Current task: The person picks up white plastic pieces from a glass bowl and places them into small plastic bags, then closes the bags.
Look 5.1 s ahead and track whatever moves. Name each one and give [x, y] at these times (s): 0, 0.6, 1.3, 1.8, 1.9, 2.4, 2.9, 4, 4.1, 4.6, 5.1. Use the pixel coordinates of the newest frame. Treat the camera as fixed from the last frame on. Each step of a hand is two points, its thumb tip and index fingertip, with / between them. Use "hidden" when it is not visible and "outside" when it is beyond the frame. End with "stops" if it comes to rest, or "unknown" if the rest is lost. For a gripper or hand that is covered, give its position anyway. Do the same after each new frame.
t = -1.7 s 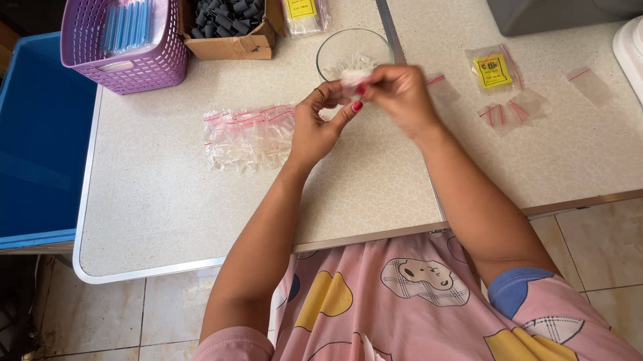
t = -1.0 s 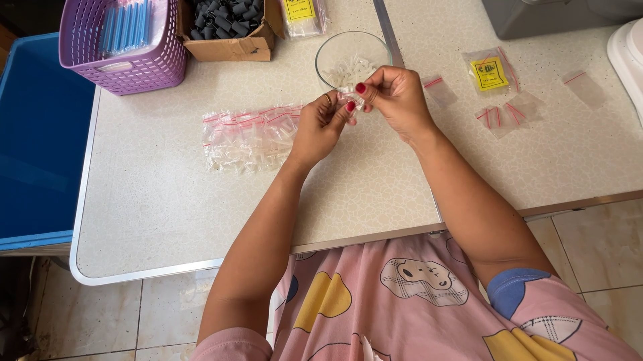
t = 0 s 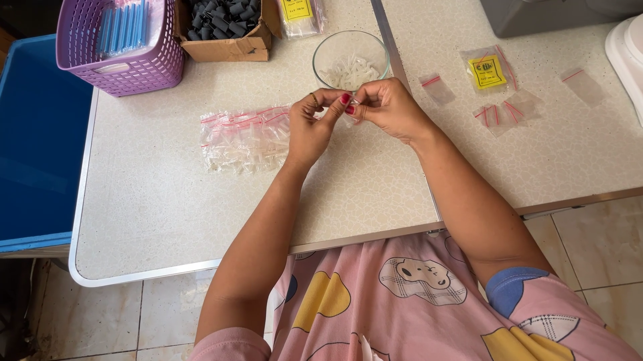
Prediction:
small clear zip bag with red strip: [353, 107] [354, 109] [350, 112] [351, 113] [347, 108] [351, 113] [353, 92] [346, 106] [348, 105] [349, 104] [343, 108]
left hand: [348, 97]/[351, 94] [352, 98]/[353, 95] [352, 100]/[354, 91] [358, 104]/[348, 93] [349, 97]/[344, 78] [358, 105]/[349, 94] [346, 97]/[334, 70] [361, 116]/[346, 88] [353, 110]/[347, 102] [358, 128]/[347, 86] [355, 114]/[350, 102]
right hand: [341, 111]/[348, 110] [341, 118]/[346, 123] [345, 120]/[344, 120] [340, 125]/[344, 124] [346, 112]/[349, 114] [346, 108]/[345, 112] [351, 106]/[361, 101] [356, 106]/[356, 98] [358, 107]/[358, 97] [362, 104]/[363, 97] [356, 107]/[352, 93]

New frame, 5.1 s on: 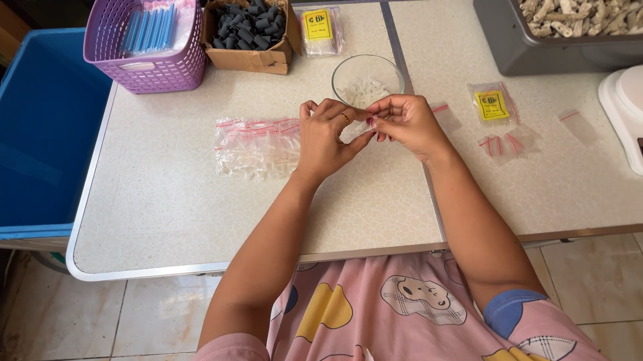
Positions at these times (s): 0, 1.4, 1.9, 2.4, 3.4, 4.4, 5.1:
small clear zip bag with red strip: [360, 124] [340, 102] [345, 108] [351, 116] [363, 113] [362, 118] [362, 122]
pinch of white plastic pieces: hidden [360, 89] [372, 86] [360, 111] [365, 110] [362, 124] hidden
left hand: [371, 132]/[368, 120] [349, 109]/[337, 95] [356, 115]/[347, 98] [364, 121]/[355, 103] [360, 115]/[355, 113] [355, 109]/[353, 111] [359, 116]/[358, 117]
right hand: [371, 125]/[368, 112] [363, 90]/[360, 86] [378, 86]/[365, 75] [364, 111]/[366, 103] [374, 104]/[374, 104] [368, 112]/[370, 108] [364, 120]/[364, 122]

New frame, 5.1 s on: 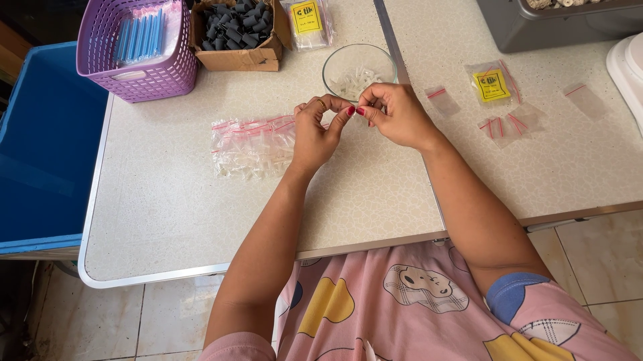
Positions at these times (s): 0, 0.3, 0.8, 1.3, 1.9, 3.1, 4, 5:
small clear zip bag with red strip: [357, 114] [354, 117] [343, 114] [338, 125] [324, 141] hidden hidden hidden
small clear zip bag with red strip: hidden hidden hidden hidden hidden [434, 55] [365, 122] [362, 127]
left hand: [353, 108]/[352, 109] [352, 110]/[349, 112] [345, 103]/[345, 105] [341, 102]/[340, 107] [321, 127]/[319, 128] [345, 103]/[345, 98] [364, 111]/[362, 113] [367, 120]/[355, 120]
right hand: [359, 111]/[359, 113] [357, 112]/[358, 115] [342, 113]/[347, 92] [340, 131]/[343, 126] [427, 83]/[426, 82] [434, 64]/[433, 58] [357, 128]/[364, 130] [350, 142]/[354, 136]

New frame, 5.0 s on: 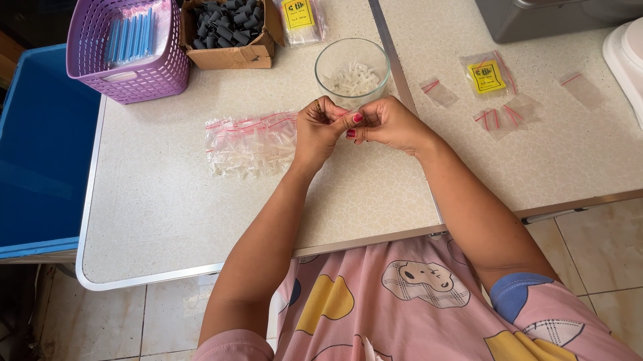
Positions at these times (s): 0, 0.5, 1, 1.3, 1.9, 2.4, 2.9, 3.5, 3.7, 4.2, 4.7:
left hand: [360, 115]/[348, 114] [362, 114]/[348, 115] [357, 105]/[359, 105] [359, 107]/[357, 105] [365, 118]/[352, 116] [362, 109]/[359, 107] [366, 119]/[345, 112] [367, 128]/[357, 117] [368, 131]/[352, 126] [368, 123]/[349, 120] [372, 132]/[359, 98]
right hand: [344, 137]/[349, 131] [345, 135]/[349, 129] [348, 122]/[351, 131] [349, 129]/[358, 131] [345, 132]/[349, 133] [349, 133]/[358, 131] [354, 103]/[353, 97] [361, 113]/[364, 103] [362, 115]/[367, 102] [362, 114]/[365, 106] [366, 113]/[372, 108]

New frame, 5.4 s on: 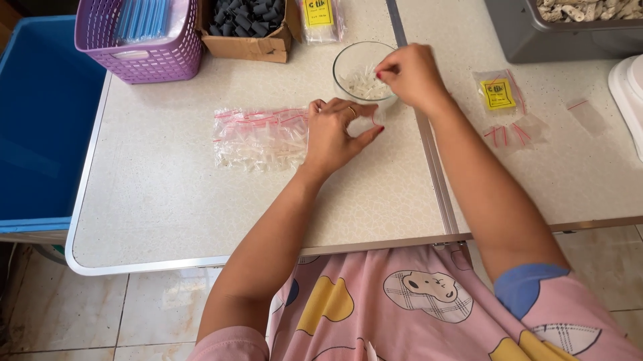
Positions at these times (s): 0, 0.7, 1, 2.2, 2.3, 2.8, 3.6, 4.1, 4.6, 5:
small clear zip bag with red strip: [366, 121] [366, 126] [364, 123] [362, 116] [361, 116] [364, 113] [375, 109] [373, 115] [373, 119] [374, 122]
pinch of white plastic pieces: hidden [360, 75] [367, 76] [373, 109] [373, 108] [374, 106] [377, 111] [375, 120] [375, 124] hidden
left hand: [382, 128]/[373, 115] [382, 133]/[373, 117] [380, 128]/[370, 114] [380, 119]/[369, 105] [379, 119]/[368, 102] [382, 123]/[370, 102] [376, 113]/[374, 95] [367, 107]/[367, 110] [367, 109]/[366, 113] [375, 112]/[373, 112]
right hand: [378, 76]/[375, 72] [370, 75]/[359, 81] [368, 82]/[362, 76] [377, 106]/[375, 101] [376, 106]/[375, 105] [378, 111]/[373, 111] [384, 111]/[382, 93] [378, 112]/[381, 109] [380, 113]/[384, 114] [378, 115]/[381, 114]

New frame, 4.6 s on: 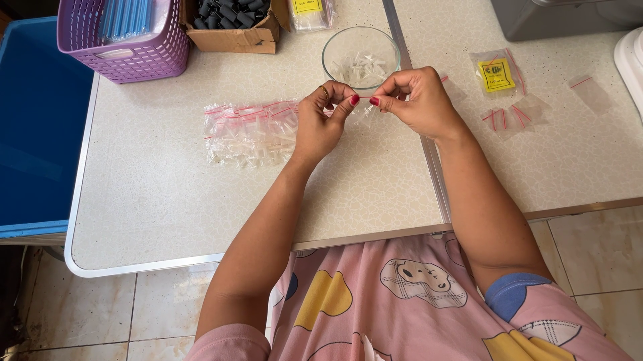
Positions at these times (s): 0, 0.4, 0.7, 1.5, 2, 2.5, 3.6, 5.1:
small clear zip bag with red strip: [365, 107] [365, 110] [364, 112] [345, 112] [327, 128] [327, 128] hidden hidden
small clear zip bag with red strip: hidden hidden hidden [447, 89] [440, 86] [435, 85] [454, 60] [357, 106]
left hand: [355, 97]/[354, 101] [363, 100]/[362, 100] [363, 100]/[361, 103] [351, 88]/[350, 94] [322, 106]/[316, 89] [328, 105]/[308, 90] [339, 87]/[336, 86] [358, 93]/[355, 91]
right hand: [370, 101]/[374, 101] [368, 102]/[371, 102] [366, 108]/[369, 103] [348, 119]/[352, 113] [416, 82]/[417, 77] [452, 95]/[443, 91] [458, 60]/[459, 62] [350, 115]/[356, 118]

